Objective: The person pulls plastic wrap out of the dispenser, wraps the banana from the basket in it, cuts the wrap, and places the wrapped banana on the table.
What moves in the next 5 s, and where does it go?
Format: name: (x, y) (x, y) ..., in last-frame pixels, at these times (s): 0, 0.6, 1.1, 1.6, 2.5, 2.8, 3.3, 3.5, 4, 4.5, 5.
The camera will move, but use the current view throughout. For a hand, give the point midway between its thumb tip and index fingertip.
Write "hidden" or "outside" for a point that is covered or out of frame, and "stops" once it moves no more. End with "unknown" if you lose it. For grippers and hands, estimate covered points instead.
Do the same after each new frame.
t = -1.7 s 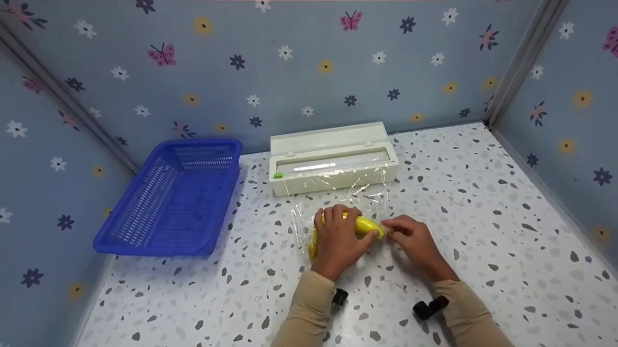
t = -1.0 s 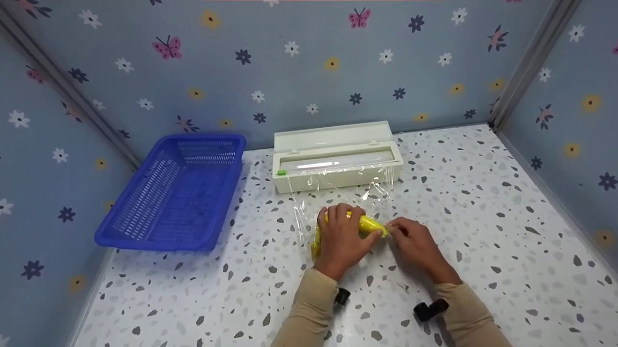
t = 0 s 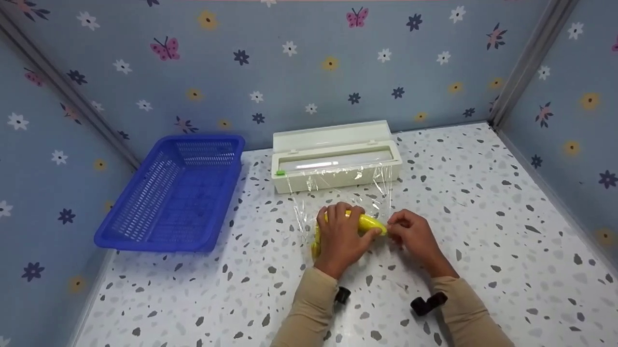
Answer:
left hand: (365, 216) (365, 216) (365, 216) (355, 210) (323, 205) (309, 219) (306, 238) stops
right hand: (382, 220) (382, 218) (377, 219) (366, 218) (348, 218) stops

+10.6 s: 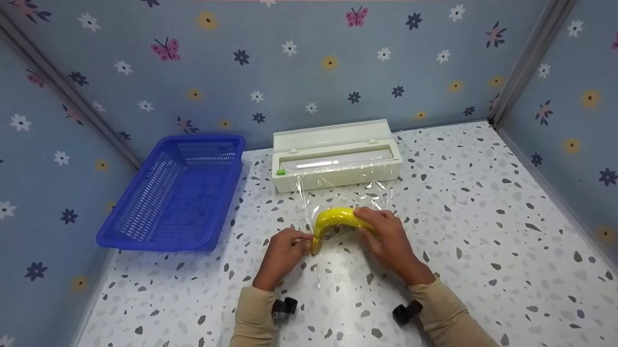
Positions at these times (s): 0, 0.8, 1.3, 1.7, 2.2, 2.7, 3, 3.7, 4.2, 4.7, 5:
yellow banana: (343, 216) (340, 213) (336, 204) (316, 198) stops
clear plastic wrap sheet: (345, 199) (343, 198) (340, 194) (307, 193) stops
left hand: (304, 236) (303, 234) (292, 215) (278, 188) (276, 171) (277, 167) (277, 168) stops
right hand: (350, 217) (352, 213) (352, 207) (350, 199) (336, 190) (319, 187) (304, 182) (286, 170) (280, 167) stops

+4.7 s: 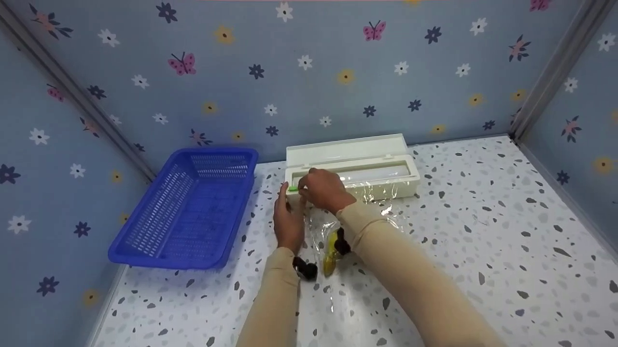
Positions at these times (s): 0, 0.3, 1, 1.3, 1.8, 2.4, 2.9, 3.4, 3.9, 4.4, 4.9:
green slide cutter: (293, 189) (293, 189) (291, 189) (293, 187) hidden hidden hidden hidden (314, 185) (318, 185) (323, 186)
right hand: (293, 186) (290, 183) (293, 183) (296, 184) (297, 186) (305, 181) (310, 181) (312, 180) (317, 178) stops

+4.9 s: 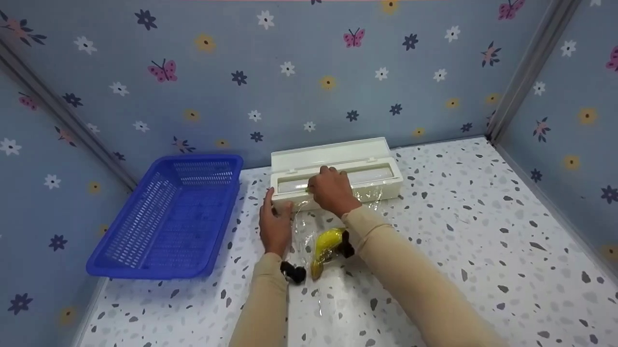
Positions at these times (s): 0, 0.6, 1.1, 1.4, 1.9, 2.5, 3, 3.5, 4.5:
green slide cutter: (308, 190) (311, 190) (319, 188) (321, 188) (324, 188) (324, 188) (326, 187) (333, 187) (338, 186)
right hand: (303, 184) (305, 184) (315, 183) (318, 182) (322, 183) (318, 183) (320, 182) (330, 181) (336, 181)

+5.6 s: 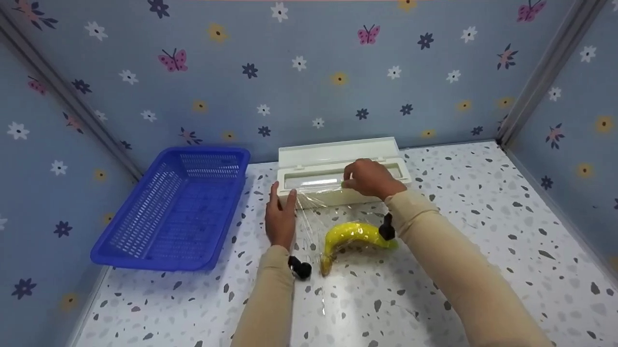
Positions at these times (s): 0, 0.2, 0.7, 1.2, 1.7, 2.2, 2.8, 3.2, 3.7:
green slide cutter: (346, 185) (346, 185) (352, 185) (363, 183) (369, 183) (377, 182) stops
right hand: (335, 180) (336, 180) (344, 180) (355, 177) (362, 176) (369, 176) stops

